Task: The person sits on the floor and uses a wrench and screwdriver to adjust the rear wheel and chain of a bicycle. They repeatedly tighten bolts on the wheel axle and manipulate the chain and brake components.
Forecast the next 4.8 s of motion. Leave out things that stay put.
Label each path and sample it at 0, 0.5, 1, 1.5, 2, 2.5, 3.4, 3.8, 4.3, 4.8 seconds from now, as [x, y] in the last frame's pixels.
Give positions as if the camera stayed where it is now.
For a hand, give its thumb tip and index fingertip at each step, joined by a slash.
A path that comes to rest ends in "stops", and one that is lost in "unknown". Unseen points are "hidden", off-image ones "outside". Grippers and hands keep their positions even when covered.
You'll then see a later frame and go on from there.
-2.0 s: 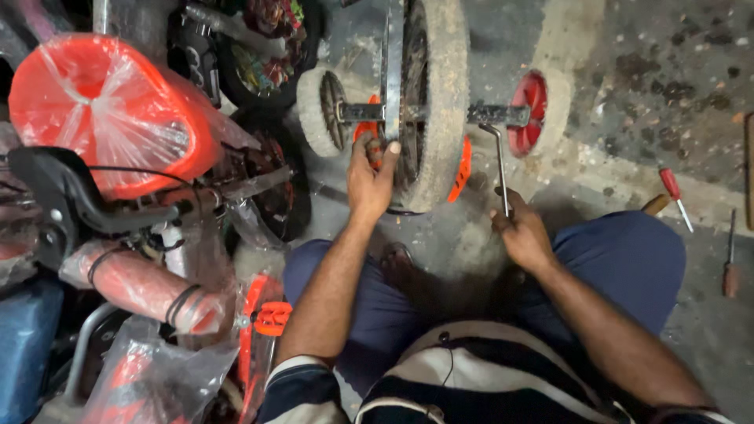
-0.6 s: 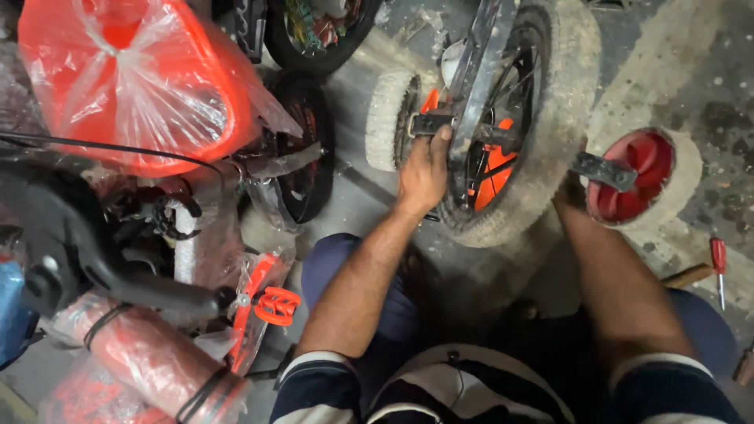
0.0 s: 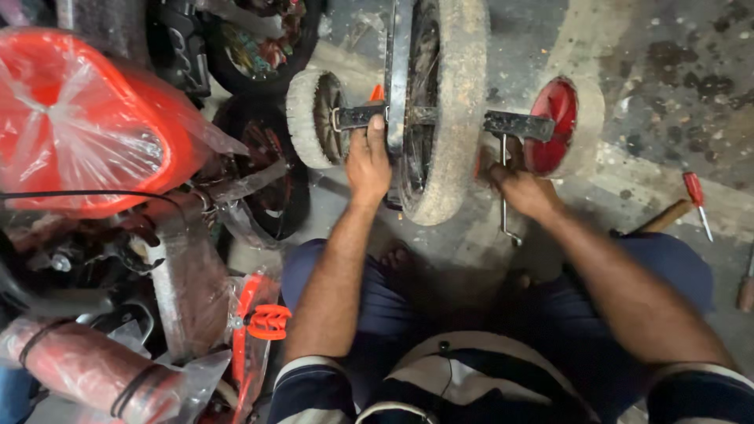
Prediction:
small bicycle: [434, 108] [437, 110] [437, 106] [433, 105] [436, 106] [427, 105] [417, 132] stops
bent metal socket wrench: [504, 194] [504, 194] [504, 194] [506, 197] [507, 187] [498, 203] [489, 214] [484, 215] [479, 215] hidden
left hand: [376, 122]/[375, 116] [376, 124]/[377, 114] [374, 123]/[374, 115] [373, 122]/[377, 117] [376, 127]/[372, 116] [372, 140]/[370, 123] [415, 256]/[404, 246] [411, 277]/[398, 262] [413, 271]/[401, 256] [417, 270]/[404, 254]
right hand: [496, 175]/[495, 170] [479, 136]/[480, 119] [492, 151]/[492, 156] [495, 147]/[498, 143] [501, 135]/[502, 128] [493, 142]/[488, 138] [471, 150]/[468, 136] [467, 175]/[472, 161] [481, 146]/[481, 143] [459, 157]/[456, 149]

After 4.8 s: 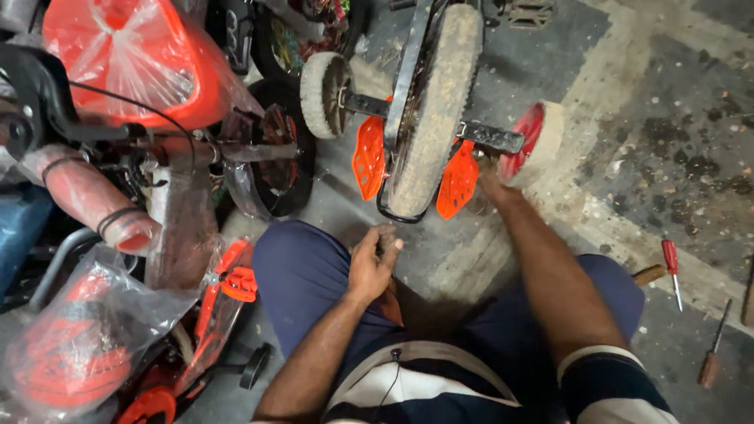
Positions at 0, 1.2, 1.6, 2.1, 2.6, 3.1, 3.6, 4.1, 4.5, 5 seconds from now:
small bicycle: [432, 106] [454, 96] [455, 99] [456, 94] [455, 93] [449, 97] [449, 100] [458, 101] [460, 115] [441, 92]
left hand: [399, 244]/[390, 229] [432, 221]/[412, 179] [431, 219]/[409, 179] [430, 228]/[409, 189] [428, 228]/[406, 188] [432, 217]/[411, 177] [431, 219]/[409, 180] [433, 220]/[412, 180] [434, 226]/[418, 187] [422, 211]/[406, 184]
right hand: [461, 164]/[460, 158] [493, 139]/[490, 141] [497, 138]/[497, 130] [473, 157]/[479, 144] [471, 152]/[467, 146] [483, 135]/[489, 126] [480, 138]/[483, 129] [483, 145]/[490, 133] [478, 156]/[489, 138] [453, 158]/[463, 145]

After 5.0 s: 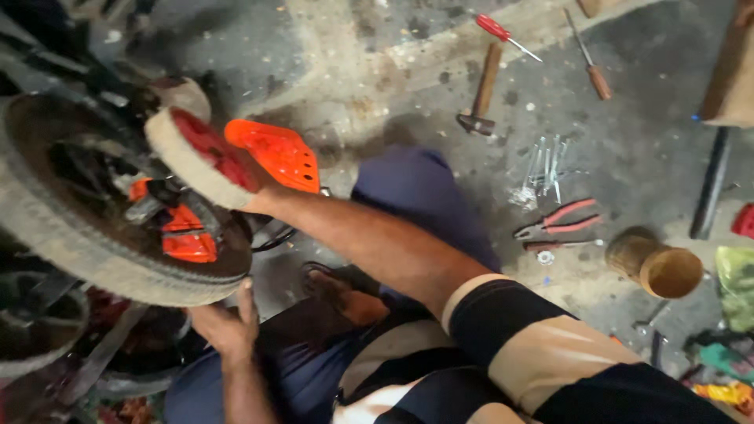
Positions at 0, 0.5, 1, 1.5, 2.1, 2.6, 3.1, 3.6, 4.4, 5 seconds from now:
small bicycle: [124, 188] [164, 201] [120, 194] [117, 204] [111, 205] [130, 206] [126, 213] [127, 213] [116, 218] [117, 210]
red training wheel with black bracket: [206, 159] [206, 159] [206, 159] [206, 159] [206, 159] [206, 159] [206, 159] [206, 159] [199, 129] [233, 97]
left hand: [251, 278]/[213, 276] [266, 282]/[218, 274] [201, 312]/[143, 303] [59, 272]/[74, 253] [52, 272]/[72, 247] [64, 264]/[83, 240] [61, 267]/[80, 248] [69, 266]/[92, 247] [59, 276]/[79, 253] [57, 267]/[85, 245]
right hand: [243, 177]/[236, 158] [230, 174]/[220, 154] [217, 152]/[218, 157] [186, 195]/[151, 168] [177, 200]/[119, 158] [195, 183]/[136, 148] [208, 193]/[201, 191] [235, 233]/[225, 226] [156, 169]/[178, 181] [180, 136]/[181, 152]

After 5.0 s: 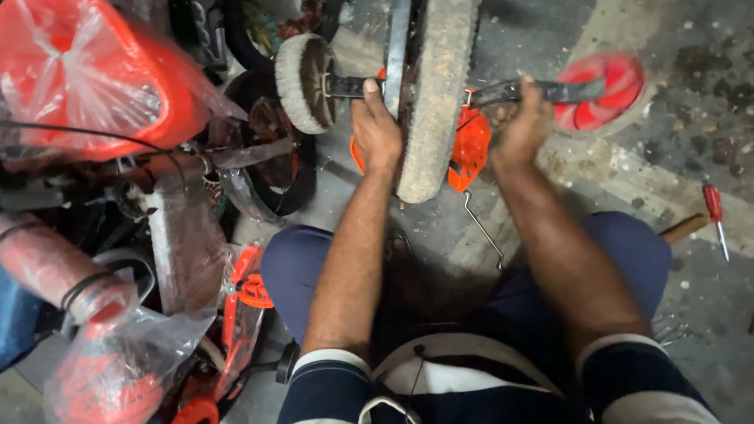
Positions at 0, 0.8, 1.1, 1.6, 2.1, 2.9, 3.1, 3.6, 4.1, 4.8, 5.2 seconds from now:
small bicycle: [434, 85] [435, 89] [436, 84] [431, 93] [419, 97] [435, 105] [393, 104] [411, 101] [410, 94] [415, 99] [416, 100]
red training wheel with black bracket: [595, 91] [529, 182] [519, 178] [501, 172] stops
red-handled screwdriver: [716, 217] [716, 217] [716, 217] [716, 217] [716, 217] [689, 207] [682, 205] [663, 199] [483, 131] [443, 127] [453, 118]
left hand: [371, 82]/[376, 85] [374, 87]/[378, 93] [374, 85]/[376, 88] [376, 88]/[380, 88] [367, 90]/[367, 101] [384, 93]/[399, 87] [361, 94]/[372, 109] [351, 109]/[357, 107] [350, 104]/[358, 111] [354, 105]/[360, 101] [352, 103]/[359, 100]
right hand: [531, 81]/[514, 91] [524, 168]/[533, 175] [479, 146]/[495, 144] [474, 103]/[473, 97] [471, 111]/[475, 108] unknown

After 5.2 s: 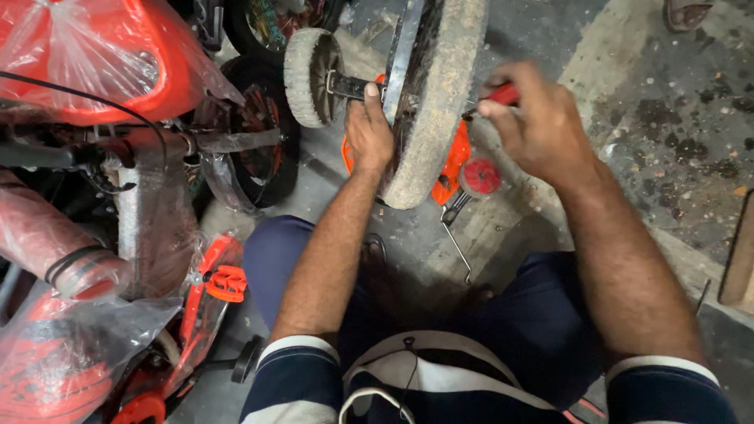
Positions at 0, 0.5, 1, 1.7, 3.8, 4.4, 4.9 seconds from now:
small bicycle: [430, 94] [425, 92] [461, 87] [437, 92] [461, 96] [438, 103] [445, 84]
red-handled screwdriver: [495, 100] [542, 107] [561, 110] [637, 86] hidden hidden hidden
left hand: [370, 87]/[373, 87] [369, 89]/[372, 91] [448, 192]/[410, 151] [425, 176]/[374, 139] [462, 228]/[473, 192] [375, 123]/[375, 119] [392, 112]/[390, 128]
right hand: [481, 99]/[495, 85] [465, 151]/[459, 147] [488, 118]/[489, 107] [563, 88]/[567, 75] [616, 253]/[623, 246] [427, 105]/[446, 78] [427, 97]/[444, 76]

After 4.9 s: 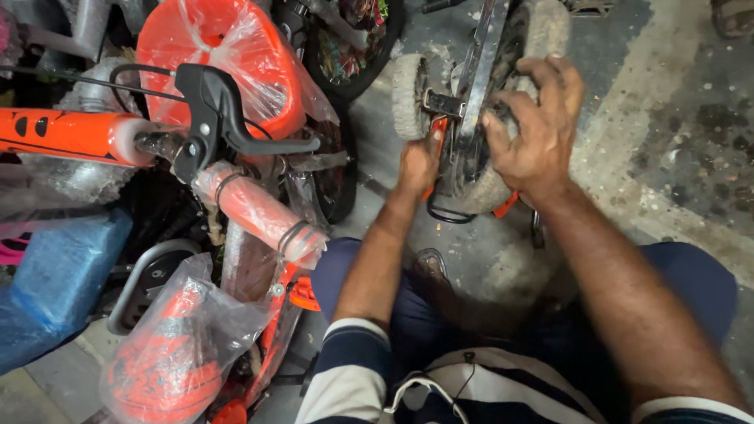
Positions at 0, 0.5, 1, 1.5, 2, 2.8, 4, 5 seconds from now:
small bicycle: [501, 104] [509, 108] [511, 115] [520, 116] [525, 119] [523, 124] [532, 130] [522, 122]
bent metal socket wrench: hidden hidden [427, 195] [423, 189] [416, 188] [419, 28] hidden [462, 239]
left hand: [437, 131]/[434, 145] [437, 153]/[442, 166] [435, 170]/[448, 178] [440, 145]/[452, 137] [421, 142]/[432, 138] [445, 108]/[446, 97] [480, 129]/[483, 121] [439, 178]/[440, 175]
right hand: [484, 116]/[499, 97] [474, 115]/[486, 102] [525, 117]/[537, 108] [564, 91]/[565, 77] [557, 103]/[554, 101] [557, 111]/[550, 108] [565, 114]/[552, 110] [578, 112]/[560, 105]

